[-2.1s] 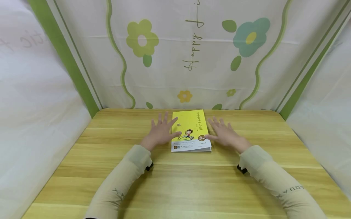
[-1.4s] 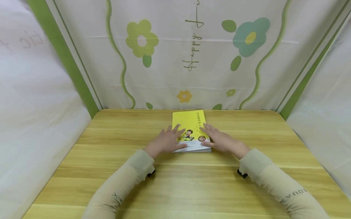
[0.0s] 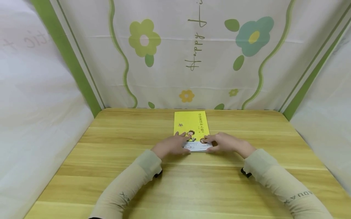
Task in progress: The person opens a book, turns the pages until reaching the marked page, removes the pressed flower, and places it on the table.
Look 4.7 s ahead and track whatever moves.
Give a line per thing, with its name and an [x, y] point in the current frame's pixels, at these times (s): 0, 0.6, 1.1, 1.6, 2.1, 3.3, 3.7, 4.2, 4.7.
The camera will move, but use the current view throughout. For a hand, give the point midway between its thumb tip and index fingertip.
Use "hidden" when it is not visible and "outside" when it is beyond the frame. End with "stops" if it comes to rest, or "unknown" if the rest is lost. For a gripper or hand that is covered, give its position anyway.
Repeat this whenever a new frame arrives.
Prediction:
yellow-covered children's book: [192, 131] [191, 131] [192, 131] [192, 131] [192, 130] [191, 130] [191, 131] [187, 130] [182, 130]
left hand: [192, 145] [194, 145] [194, 149] [194, 145] [195, 138] [190, 123] [187, 126] [179, 123] [175, 126]
right hand: [205, 147] [204, 144] [204, 142] [207, 136] [206, 142] [204, 147] stops

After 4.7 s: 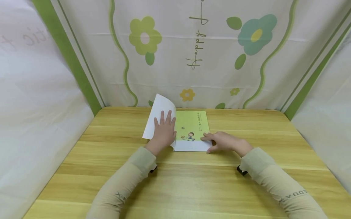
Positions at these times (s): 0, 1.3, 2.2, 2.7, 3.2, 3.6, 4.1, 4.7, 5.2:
right hand: [204, 147] [208, 145] [206, 142] [207, 142] [208, 143] [210, 145] [211, 145] [207, 137] [205, 119]

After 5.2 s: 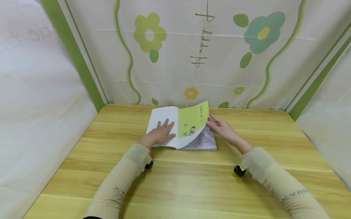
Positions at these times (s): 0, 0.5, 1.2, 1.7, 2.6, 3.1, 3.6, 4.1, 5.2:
right hand: [209, 118] [195, 120] [178, 135] [173, 139] [177, 143] [199, 146] [204, 146] [206, 145] [203, 129]

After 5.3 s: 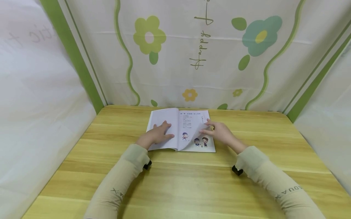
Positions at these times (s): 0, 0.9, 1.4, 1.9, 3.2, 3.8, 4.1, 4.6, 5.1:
right hand: [202, 127] [194, 120] [185, 130] [181, 136] [180, 139] [197, 147] [202, 148] [206, 148] [208, 144]

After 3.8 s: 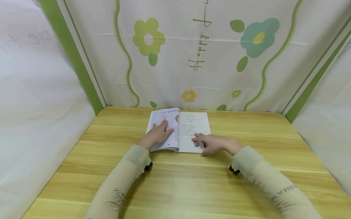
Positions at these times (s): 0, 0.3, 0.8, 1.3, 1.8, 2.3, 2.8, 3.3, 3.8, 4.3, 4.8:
right hand: [197, 148] [201, 148] [205, 149] [207, 145] [206, 142] [205, 129] [202, 122] [201, 118] [189, 126] [182, 131] [179, 134]

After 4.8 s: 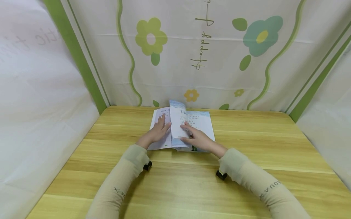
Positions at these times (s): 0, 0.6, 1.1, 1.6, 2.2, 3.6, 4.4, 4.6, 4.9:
left hand: [167, 118] [170, 123] [175, 124] [178, 127] [174, 128] stops
right hand: [181, 133] [178, 138] [175, 144] [176, 146] [197, 148] [208, 142] [208, 124] [210, 121] [204, 118]

